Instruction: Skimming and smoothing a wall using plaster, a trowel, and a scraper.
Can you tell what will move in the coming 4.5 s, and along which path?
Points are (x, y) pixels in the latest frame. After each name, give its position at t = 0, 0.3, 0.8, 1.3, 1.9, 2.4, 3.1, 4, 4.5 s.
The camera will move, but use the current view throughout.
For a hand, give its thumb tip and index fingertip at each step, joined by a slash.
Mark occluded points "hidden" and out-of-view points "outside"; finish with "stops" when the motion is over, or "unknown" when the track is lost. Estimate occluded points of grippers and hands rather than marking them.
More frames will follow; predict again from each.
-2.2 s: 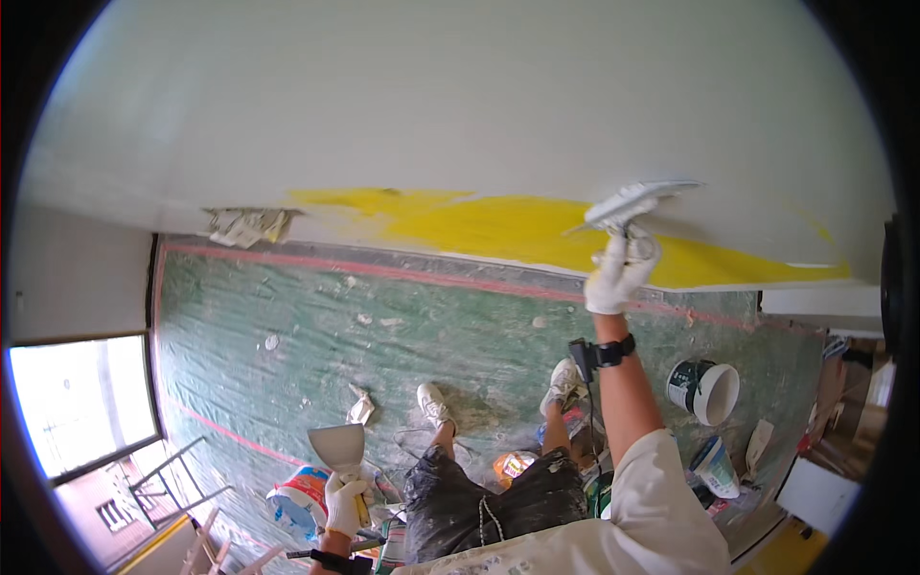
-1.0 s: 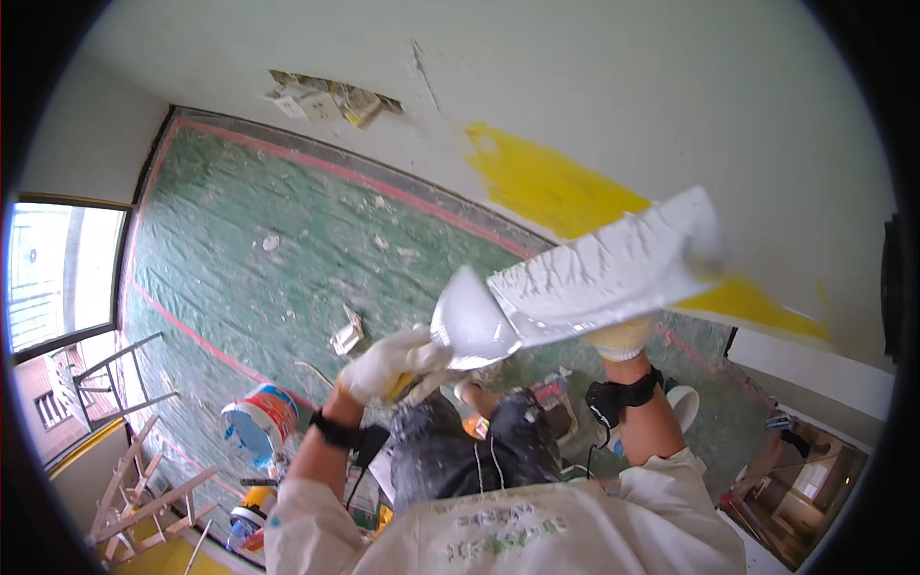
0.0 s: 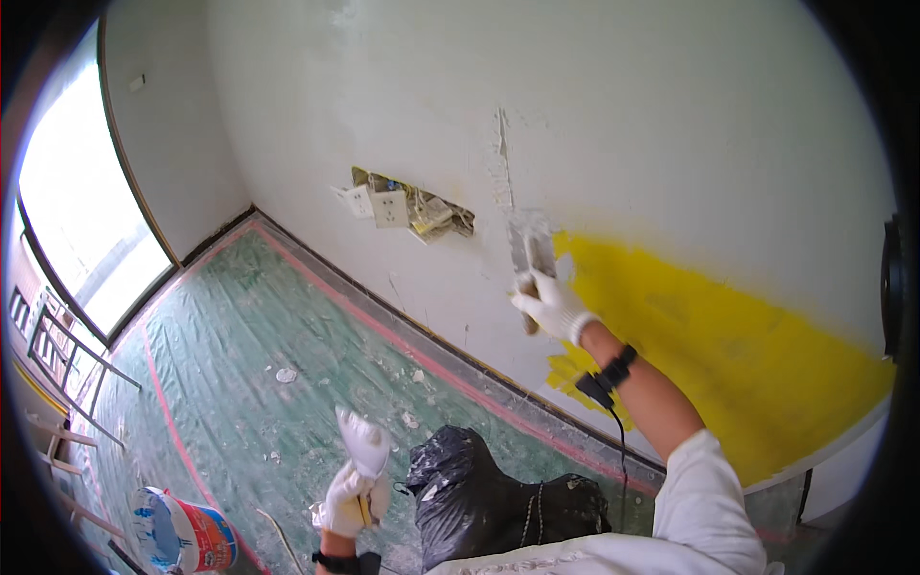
rectangular steel plastering trowel: (532, 266) (513, 155) (828, 237) hidden (842, 408) (854, 318) (517, 181) (738, 374) (850, 226)
wide scraper with yellow handle: (365, 453) (362, 479) (496, 416) (533, 409) (581, 397) (479, 418) (429, 441) (522, 403) (517, 428)
left hand: (356, 477)/(372, 472) (363, 498)/(374, 497) (480, 443)/(485, 451) (512, 445)/(512, 457) (564, 424)/(562, 427) (466, 443)/(468, 449) (420, 464)/(429, 466) (509, 428)/(503, 437) (502, 457)/(503, 462)
right hand: (516, 301)/(520, 299) (476, 187)/(488, 190) (819, 243)/(810, 234) unknown

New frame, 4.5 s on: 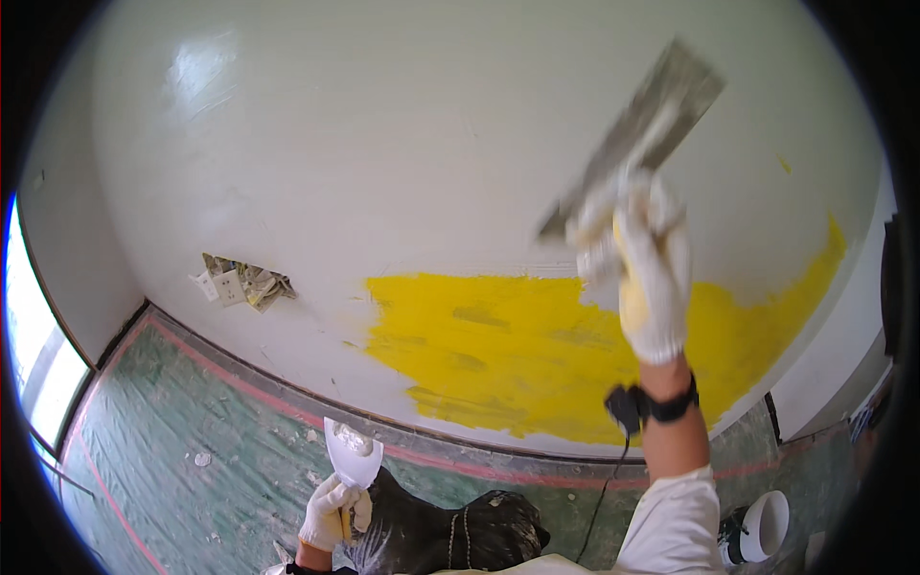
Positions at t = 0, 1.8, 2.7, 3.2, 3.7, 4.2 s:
rectangular steel plastering trowel: (632, 144) (526, 53) (565, 47) (509, 64) (512, 57) (574, 123)
wide scraper with yellow handle: (352, 460) (365, 466) (393, 459) stops
left hand: (340, 488)/(353, 494) (356, 490)/(368, 497) (377, 478)/(391, 486) (382, 485)/(400, 490) stops
right hand: (623, 205)/(619, 197) (492, 71)/(511, 55) (537, 83)/(556, 78) (483, 85)/(501, 68) (491, 71)/(512, 59) (563, 169)/(563, 147)

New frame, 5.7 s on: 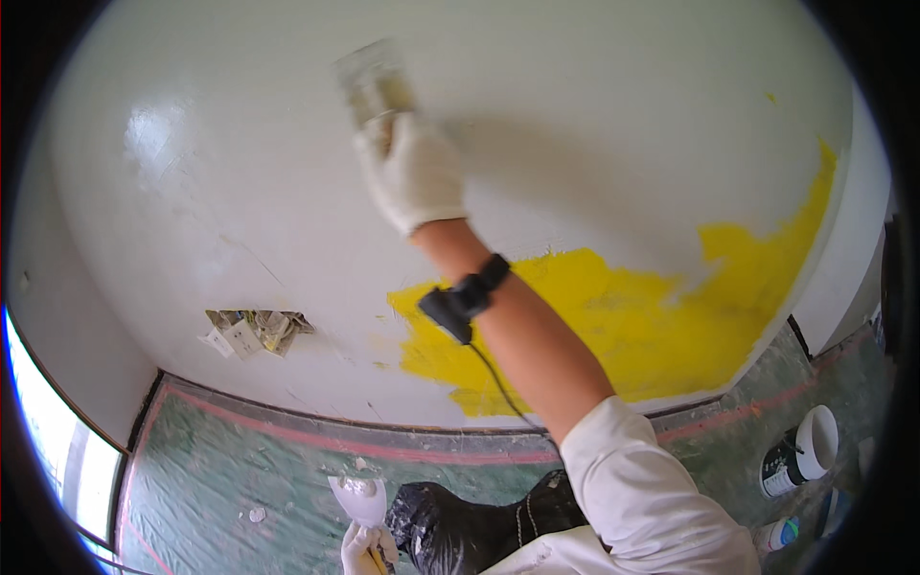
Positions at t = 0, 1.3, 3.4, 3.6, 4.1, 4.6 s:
rectangular steel plastering trowel: (382, 103) (524, 133) (529, 196) (524, 198) (508, 196) (374, 279)
wide scraper with yellow handle: (361, 506) (372, 497) (444, 483) (449, 480) (424, 504) (424, 542)
left hand: (365, 525)/(374, 529) (375, 520)/(386, 524) (437, 512)/(452, 517) (445, 512)/(457, 514) (425, 533)/(429, 533) (432, 564)/(441, 538)
right hand: (381, 129)/(405, 136) (531, 145)/(540, 145) (510, 203)/(524, 208) (504, 199)/(519, 208) (484, 209)/(491, 222) (379, 333)/(381, 322)

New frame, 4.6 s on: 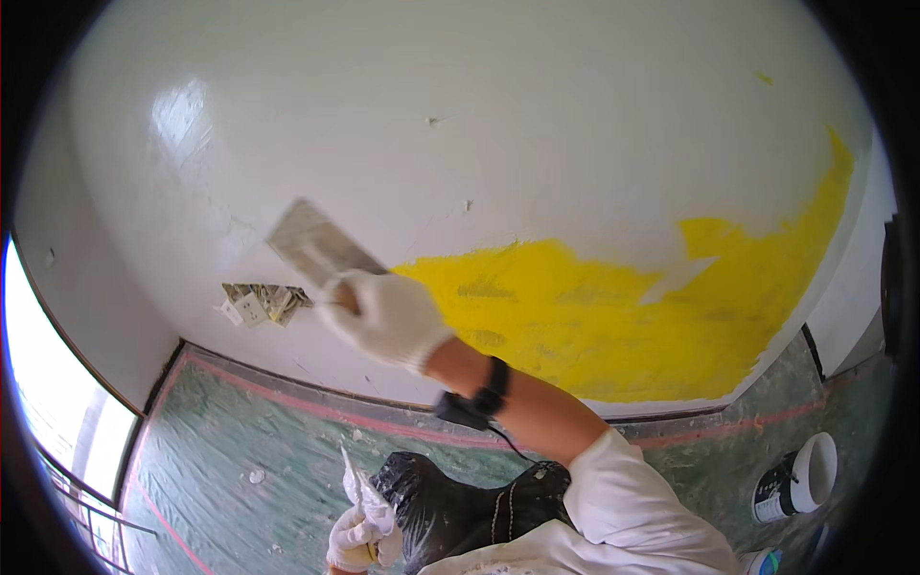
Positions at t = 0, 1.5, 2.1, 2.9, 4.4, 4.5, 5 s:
rectangular steel plastering trowel: (331, 259) (406, 298) (452, 196) (480, 262) (527, 67) (426, 98) (396, 320)
wide scraper with yellow handle: (369, 503) (378, 472) (375, 441) (393, 455) (345, 435) (346, 441) (385, 465)
left hand: (370, 524)/(388, 503) (377, 506)/(401, 487) (384, 470)/(396, 445) (385, 486)/(411, 475) (336, 460)/(350, 454) (337, 465)/(358, 453) (369, 482)/(394, 474)
right hand: (330, 306)/(339, 297) (402, 333)/(418, 328) (441, 221)/(455, 228) (472, 277)/(488, 279) (540, 63)/(558, 51) (438, 103)/(458, 87) (420, 325)/(421, 324)

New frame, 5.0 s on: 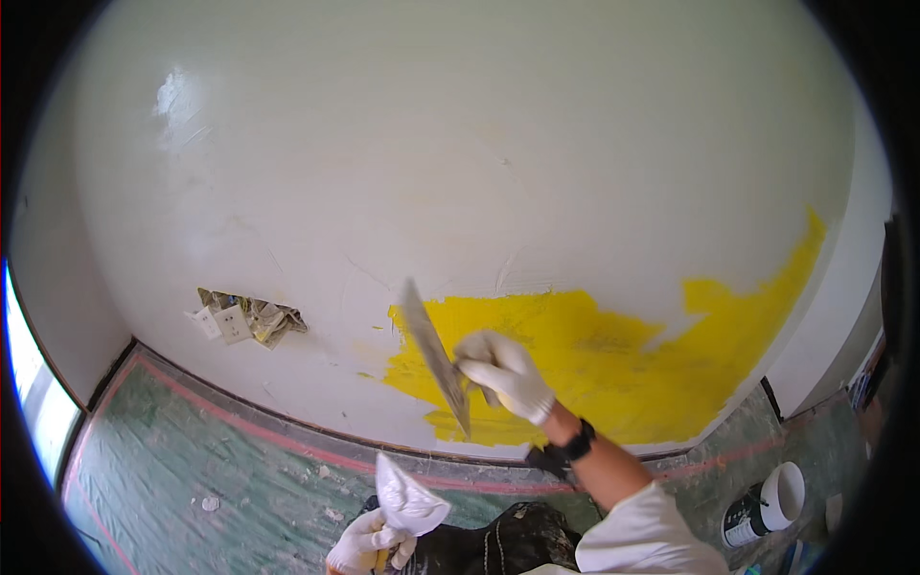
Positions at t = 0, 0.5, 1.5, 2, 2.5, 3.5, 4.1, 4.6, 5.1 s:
rectangular steel plastering trowel: (438, 356) (540, 413) (498, 55) (507, 119) (502, 84) (530, 89) (548, 90) (552, 71) (547, 55)
wide scraper with yellow handle: (405, 506) (457, 447) (382, 487) (358, 494) (357, 493) (377, 492) (382, 493) (385, 493) (392, 494)
left hand: (392, 524)/(411, 515) (443, 479)/(452, 484) (381, 514)/(392, 512) (359, 517)/(366, 512) (355, 519)/(367, 509) (371, 516)/(382, 511) (378, 516)/(386, 514) (377, 517)/(389, 518) (385, 521)/(397, 521)
right hand: (467, 363)/(462, 362) (546, 437)/(544, 428) (524, 28)/(521, 46) (497, 129)/(501, 139) (500, 66)/(528, 99) (507, 119)/(515, 139) (511, 105)/(525, 121) (531, 85)/(541, 112) (520, 72)/(528, 93)

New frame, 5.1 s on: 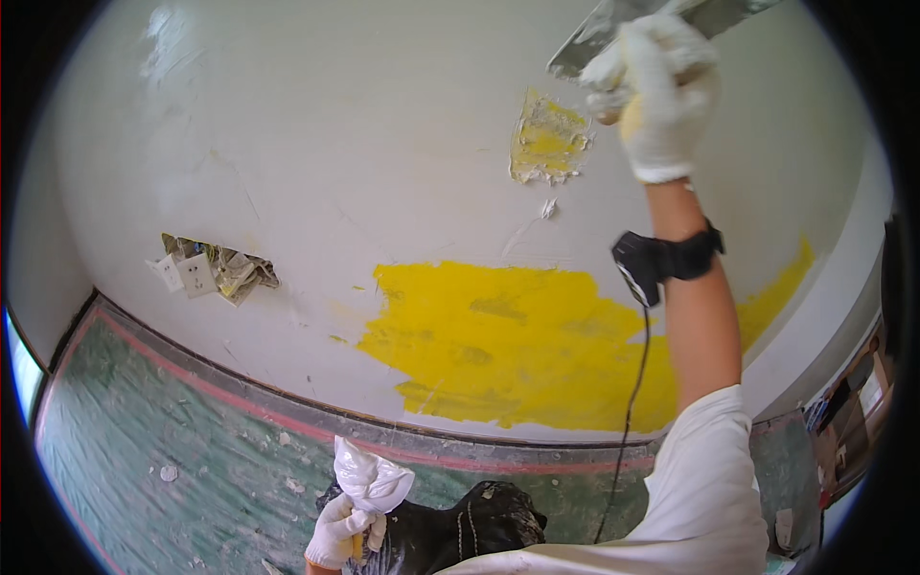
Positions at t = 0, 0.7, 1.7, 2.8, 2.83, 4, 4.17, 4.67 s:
rectangular steel plastering trowel: (632, 32) (648, 29) (579, 88) (614, 391) (610, 394) (653, 205) (548, 137) (419, 272)
wide scraper with yellow handle: (371, 482) (373, 487) (391, 482) (479, 411) (481, 410) hidden hidden (290, 564)
left hand: (366, 512)/(376, 510) (368, 517)/(380, 515) (388, 513)/(397, 507) (472, 466)/(469, 452) (475, 465)/(473, 450) (266, 540)/(267, 529) (254, 521)/(255, 511) outside
right hand: (599, 39)/(601, 62) (600, 52)/(606, 75) (565, 128)/(579, 137) (618, 417)/(621, 400) (614, 419)/(616, 402) (670, 214)/(666, 206) (552, 149)/(559, 146) (404, 307)/(403, 303)

